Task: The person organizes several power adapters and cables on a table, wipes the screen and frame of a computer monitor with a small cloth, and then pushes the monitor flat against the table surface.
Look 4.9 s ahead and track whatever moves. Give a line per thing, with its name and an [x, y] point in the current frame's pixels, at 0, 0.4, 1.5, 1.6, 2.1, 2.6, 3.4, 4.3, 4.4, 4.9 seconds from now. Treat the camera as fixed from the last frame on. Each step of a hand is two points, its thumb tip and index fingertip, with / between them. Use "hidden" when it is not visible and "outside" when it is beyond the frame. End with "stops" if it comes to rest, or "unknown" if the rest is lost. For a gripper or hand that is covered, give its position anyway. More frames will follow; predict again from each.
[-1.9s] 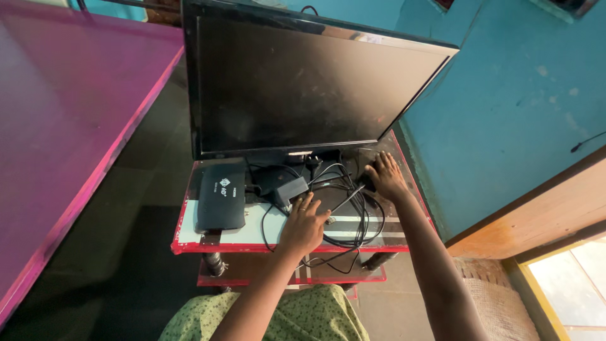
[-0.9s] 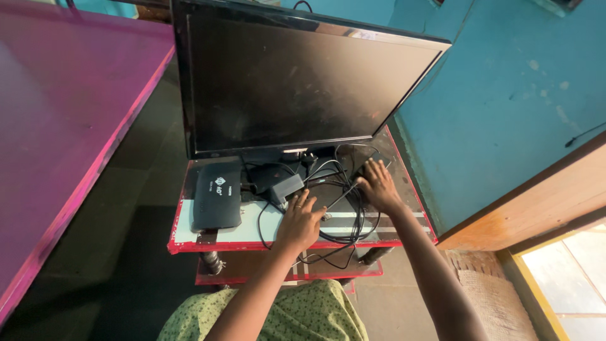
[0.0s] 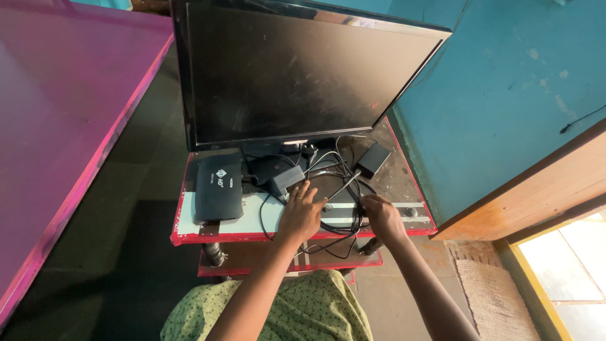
right hand: [368, 207]/[362, 200] [361, 184]/[353, 179] [361, 202]/[353, 195] [361, 210]/[355, 203] [364, 212]/[358, 206] [363, 212]/[357, 206] [360, 204]/[352, 198] [360, 192]/[350, 183] [354, 188]/[347, 181] [355, 189]/[347, 181]

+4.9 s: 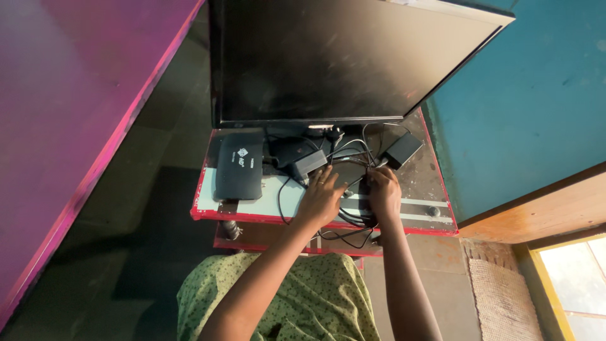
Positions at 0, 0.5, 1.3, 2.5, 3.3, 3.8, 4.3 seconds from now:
black power adapter with white label: [310, 164] [310, 164] [310, 168] [312, 170] [313, 173] [314, 170] [296, 169]
left hand: [338, 196]/[345, 185] [332, 198]/[340, 187] [307, 179]/[299, 162] [301, 183]/[287, 143] [304, 184]/[287, 145] [306, 186]/[307, 162] [302, 171]/[297, 163]
right hand: [378, 182]/[370, 172] [384, 179]/[383, 164] [313, 179]/[308, 166] [308, 191]/[305, 179] [310, 192]/[305, 175] [332, 178]/[324, 156] [306, 178]/[299, 159]

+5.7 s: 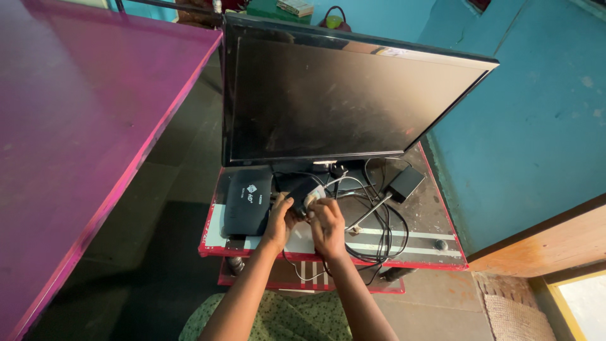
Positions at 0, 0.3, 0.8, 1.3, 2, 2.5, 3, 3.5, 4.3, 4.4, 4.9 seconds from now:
small beige cloth: [313, 198] [311, 200] [327, 196] [322, 201] [307, 202] [312, 209] [334, 205] [322, 210] [332, 189] [341, 185] [360, 200]
left hand: [289, 199]/[295, 197] [289, 198]/[301, 194] [291, 200]/[307, 191] [295, 201]/[300, 180] [298, 201]/[298, 181] [298, 199]/[300, 183] [296, 200]/[298, 178] [306, 209]/[301, 180] [301, 211]/[309, 189] [298, 210]/[308, 190] [296, 210]/[302, 190]
right hand: [314, 214]/[312, 207] [311, 211]/[312, 198] [332, 207]/[329, 195] [326, 217]/[321, 201] [302, 218]/[300, 206] [306, 223]/[304, 217] [333, 218]/[335, 208] [322, 216]/[316, 210] [337, 194]/[330, 180] [347, 194]/[339, 181] [363, 209]/[362, 195]

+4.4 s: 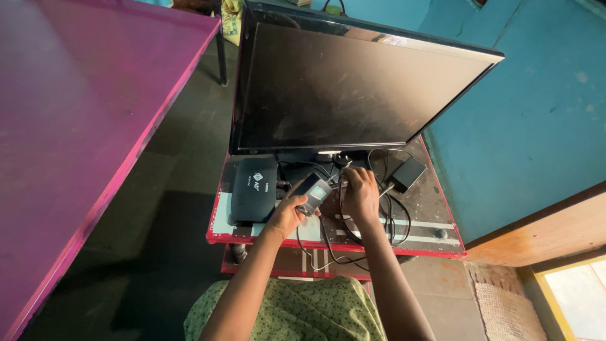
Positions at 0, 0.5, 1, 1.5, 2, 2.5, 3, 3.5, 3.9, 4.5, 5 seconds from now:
small beige cloth: [346, 173] [363, 189] [366, 187] [359, 173] [349, 146] [250, 148] [324, 152] [266, 149] [245, 149] [263, 57] [243, 113]
left hand: [305, 197]/[313, 179] [303, 197]/[307, 178] [328, 214]/[314, 185] [319, 213]/[312, 185] [259, 164]/[230, 144] [248, 169]/[232, 142] [252, 167]/[232, 145] [252, 170]/[233, 144] [254, 170]/[239, 145] [253, 172]/[234, 145] [252, 171]/[233, 146]
right hand: [352, 182]/[345, 170] [366, 198]/[364, 184] [367, 193]/[368, 184] [365, 176]/[361, 172] [351, 142]/[352, 144] [254, 151]/[251, 145] [330, 152]/[328, 144] [273, 153]/[268, 143] [247, 156]/[245, 148] [275, 63]/[273, 44] [246, 125]/[237, 111]

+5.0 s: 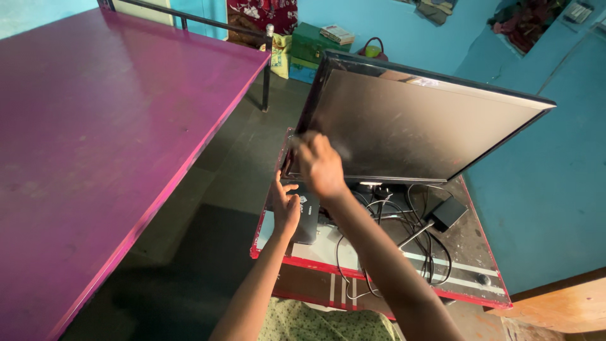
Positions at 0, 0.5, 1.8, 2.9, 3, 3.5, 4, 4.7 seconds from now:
small beige cloth: [299, 142] [294, 175] [332, 163] hidden hidden [337, 86] [341, 81] [345, 75]
right hand: [300, 153]/[294, 140] [297, 195]/[291, 183] [333, 172]/[330, 162] [369, 127]/[411, 107] [402, 117]/[444, 106] [301, 126]/[334, 89] [436, 109]/[473, 101] [302, 111]/[342, 75]

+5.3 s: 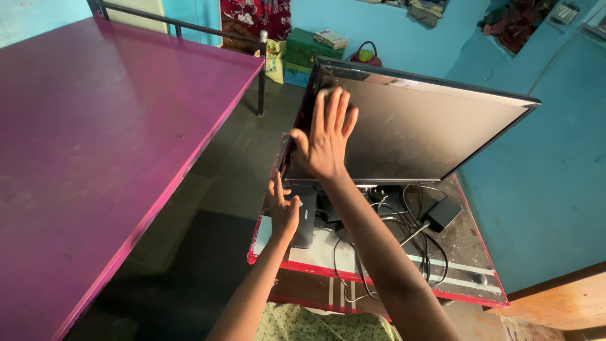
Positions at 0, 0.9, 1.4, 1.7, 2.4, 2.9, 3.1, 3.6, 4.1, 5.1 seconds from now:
small beige cloth: [327, 92] hidden hidden hidden hidden [419, 163] [401, 160] [384, 160] [388, 158] [400, 156]
right hand: [293, 130]/[325, 94] [453, 114]/[485, 104] [326, 160]/[355, 130] [375, 155]/[407, 140] [344, 177]/[370, 151] [411, 166]/[416, 158] [392, 164]/[404, 157] [378, 165]/[385, 159] [382, 160]/[385, 158] [393, 156]/[396, 157]

